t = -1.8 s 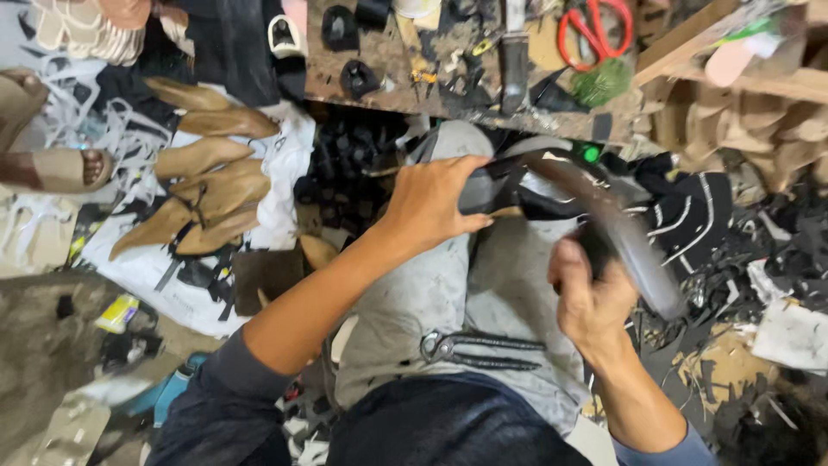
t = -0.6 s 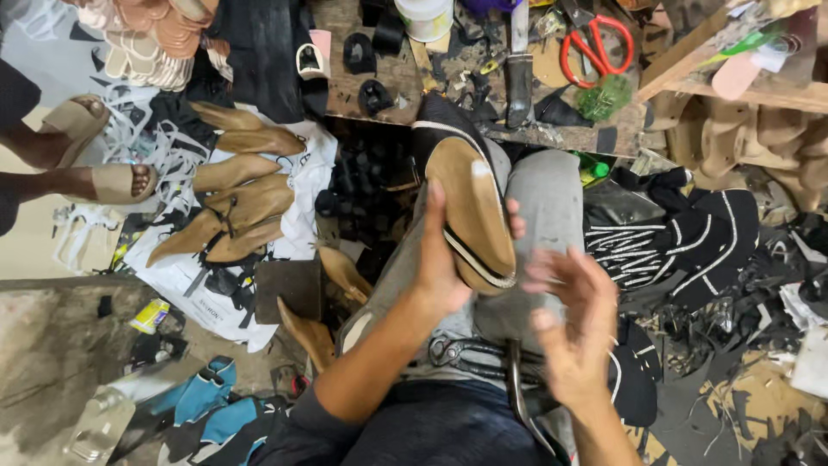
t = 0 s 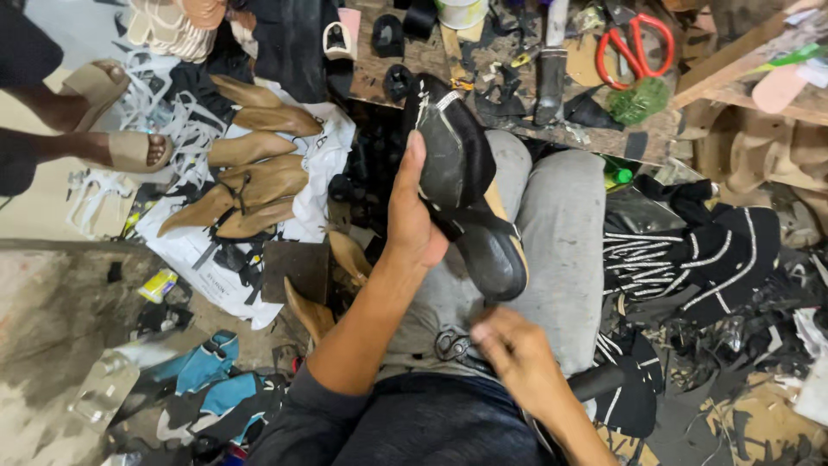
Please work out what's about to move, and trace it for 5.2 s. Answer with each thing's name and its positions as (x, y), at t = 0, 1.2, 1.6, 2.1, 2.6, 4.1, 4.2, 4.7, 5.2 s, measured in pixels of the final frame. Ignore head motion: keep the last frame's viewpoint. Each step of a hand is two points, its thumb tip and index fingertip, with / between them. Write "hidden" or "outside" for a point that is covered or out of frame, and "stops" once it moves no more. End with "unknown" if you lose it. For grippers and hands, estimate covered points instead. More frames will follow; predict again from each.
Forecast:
black-handled pincers: (472, 353) (507, 312) (518, 305) (507, 308) (520, 311) (618, 243) (657, 191) (602, 59) (584, 69)
black slingback shoe with rhinestone strap: (463, 181) (491, 172) (497, 179) (491, 162) (505, 187) (447, 145) (456, 145) (461, 141) (475, 155)
wooden shoe last: (499, 207) hidden hidden hidden hidden hidden hidden hidden (523, 200)
left hand: (414, 141)/(445, 125) (476, 188)/(474, 146) (481, 191)/(479, 153) (494, 202)/(464, 145) (509, 225)/(489, 158) (440, 148)/(433, 134) (451, 161)/(447, 149) (461, 158)/(458, 148) (437, 155)/(458, 131)
right hand: (481, 335)/(475, 334) (504, 290)/(490, 290) (516, 271)/(499, 280) (501, 284)/(480, 287) (519, 286)/(491, 282) (597, 232)/(591, 248) (636, 170)/(640, 182) (591, 52)/(615, 40) (555, 210)/(538, 211)

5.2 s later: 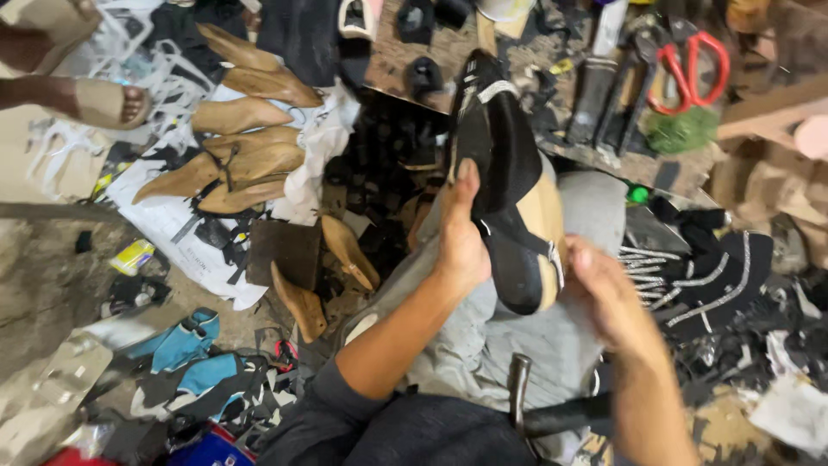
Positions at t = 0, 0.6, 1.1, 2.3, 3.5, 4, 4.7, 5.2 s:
black slingback shoe with rhinestone strap: (502, 175) (482, 219) (568, 411) (457, 181) (586, 240) (556, 205) (525, 192) (584, 251)
wooden shoe last: (541, 220) (505, 250) (555, 314) (479, 387) stops
left hand: (461, 173)/(485, 143) (398, 196)/(504, 162) (445, 329)/(533, 230) (368, 125)/(489, 112) (495, 260)/(516, 237) (493, 218)/(531, 215) (468, 188)/(522, 183) (487, 176)/(598, 242)
right hand: (580, 246)/(559, 241) (561, 345)/(562, 308) (563, 341)/(566, 322) (515, 372)/(519, 316) (545, 373)/(574, 353) (590, 356)/(641, 327) (563, 320)/(563, 302) (515, 312)/(511, 295)

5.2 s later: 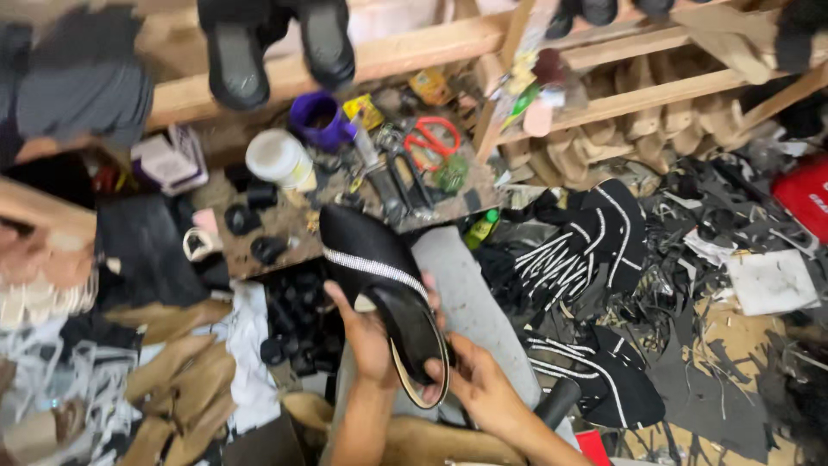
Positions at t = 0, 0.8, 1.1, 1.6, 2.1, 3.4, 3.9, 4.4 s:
black slingback shoe with rhinestone strap: (386, 295) (638, 157) (495, 47) outside stops
black pointed insole: (237, 45) (237, 45) (237, 45) (237, 45) (237, 30) (227, 296) (366, 186) (397, 176)
stack of black insoles: (242, 54) (242, 54) (242, 54) (242, 54) (245, 37) (233, 300) (367, 188) (400, 172)
stack of black insoles: (326, 36) (326, 36) (326, 36) (326, 36) (312, 7) (321, 208) (430, 134) (449, 113)
left hand: (321, 287)/(425, 278) (389, 304)/(390, 288) (405, 307)/(407, 291) (398, 301)/(401, 283) (251, 80)/(216, 72) (282, 343)/(263, 326) (381, 251)/(376, 230) (419, 225)/(411, 208)
right hand: (429, 367)/(423, 354) (607, 263)/(614, 246) (523, 162)/(519, 144) (464, 99)/(478, 65) (305, 65)/outside (364, 249)/(343, 211) (441, 174)/(445, 139) (448, 130)/(456, 101)

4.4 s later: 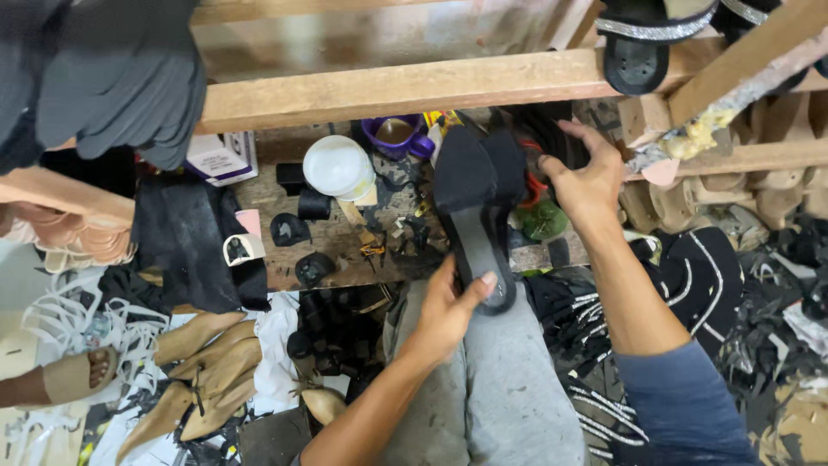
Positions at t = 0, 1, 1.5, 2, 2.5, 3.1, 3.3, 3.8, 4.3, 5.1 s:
wooden shoe last: outside outside outside outside (481, 376) (473, 387) (469, 394) (434, 355) (409, 328) (496, 333)
black pointed insole: (476, 214) (498, 135) (458, 300) (325, 422) (406, 363) (404, 378) (400, 389) hidden hidden (493, 342)
stack of black insoles: (484, 214) (501, 128) (501, 158) stops
stack of black insoles: (554, 140) (550, 118) (548, 149) stops
left hand: (491, 276)/(483, 248) (518, 157)/(477, 134) (441, 278)/(445, 249) (249, 396)/(334, 341) (375, 382)/(469, 334) (378, 399)/(473, 343) (379, 434)/(477, 357) (388, 352)/(449, 323) (352, 321)/(423, 305) (505, 366)/(523, 312)
right hand: (546, 160)/(564, 125) (532, 137)/(558, 109) (488, 390)/(510, 320) outside outside/(509, 407) outside/(503, 425) outside/(501, 432) (499, 461)/(484, 392) outside/(470, 392) (563, 411)/(587, 376)

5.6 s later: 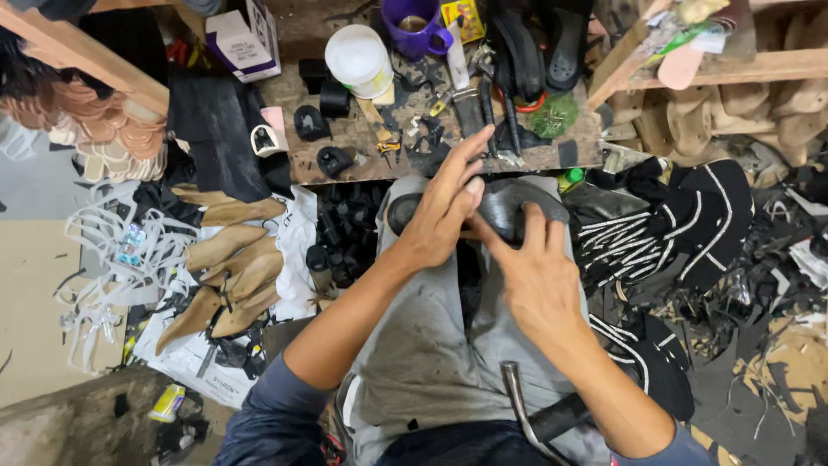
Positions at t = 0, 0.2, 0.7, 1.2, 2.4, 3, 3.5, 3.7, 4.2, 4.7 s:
black pointed insole: (492, 210) (475, 211) (473, 217) stops
left hand: (482, 187)/(495, 137) (447, 182)/(450, 148) (443, 251)/(424, 201) (434, 258)/(418, 211) (437, 255)/(419, 207) (435, 253)/(418, 205) (435, 252)/(417, 205) (436, 252)/(418, 204) (437, 252)/(419, 204) (444, 251)/(428, 203)
right hand: (520, 270)/(485, 214) (516, 257)/(466, 207) (517, 267)/(465, 218) (585, 118)/(578, 105) (570, 121)/(566, 116) (576, 111)/(577, 102) (575, 110)/(574, 102) (576, 100)/(573, 102) (571, 101)/(567, 103) (470, 195)/(465, 182)

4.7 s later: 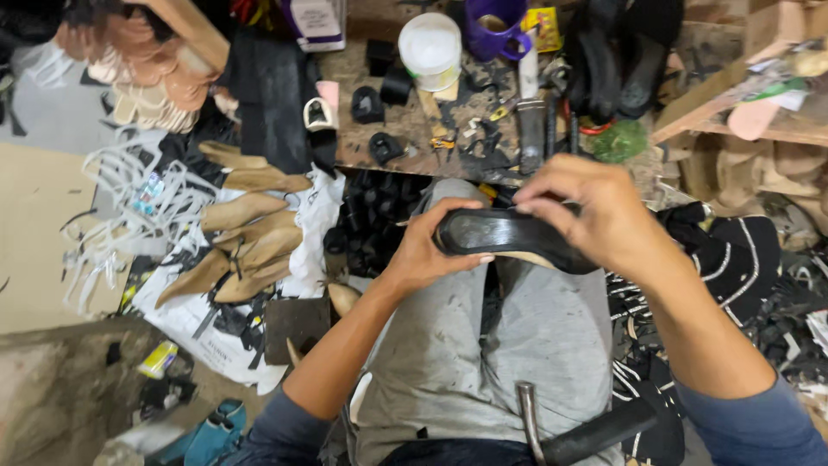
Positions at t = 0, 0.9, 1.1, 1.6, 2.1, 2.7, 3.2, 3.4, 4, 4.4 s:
cobbler's hammer with black handle: (573, 444) (573, 444) (573, 444) (573, 444) (570, 446) (588, 278) (557, 274) (540, 279) (568, 443) outside
wooden shoe last: (520, 259) (503, 254) (506, 255) (511, 257) (517, 260) (523, 261) (517, 259) (512, 258) (544, 265) (559, 315)
black pointed insole: (517, 237) (485, 231) (480, 232) (463, 229) (521, 236) (522, 238) (510, 236) (500, 235) (550, 237) hidden
left hand: (485, 261)/(478, 208) (488, 261)/(478, 208) (489, 260)/(480, 207) (485, 257)/(474, 203) (482, 260)/(474, 208) (485, 262)/(478, 211) (485, 263)/(479, 210) (485, 261)/(480, 212) (521, 257)/(564, 213) (576, 357)/(598, 265)
right hand: (532, 209)/(530, 195) (487, 222)/(489, 213) (483, 222)/(484, 213) (473, 231)/(468, 216) (598, 424)/(581, 402) (546, 282)/(549, 268) (530, 284)/(532, 277) (523, 281)/(524, 285) (582, 402)/(580, 386) (520, 384)/(573, 333)

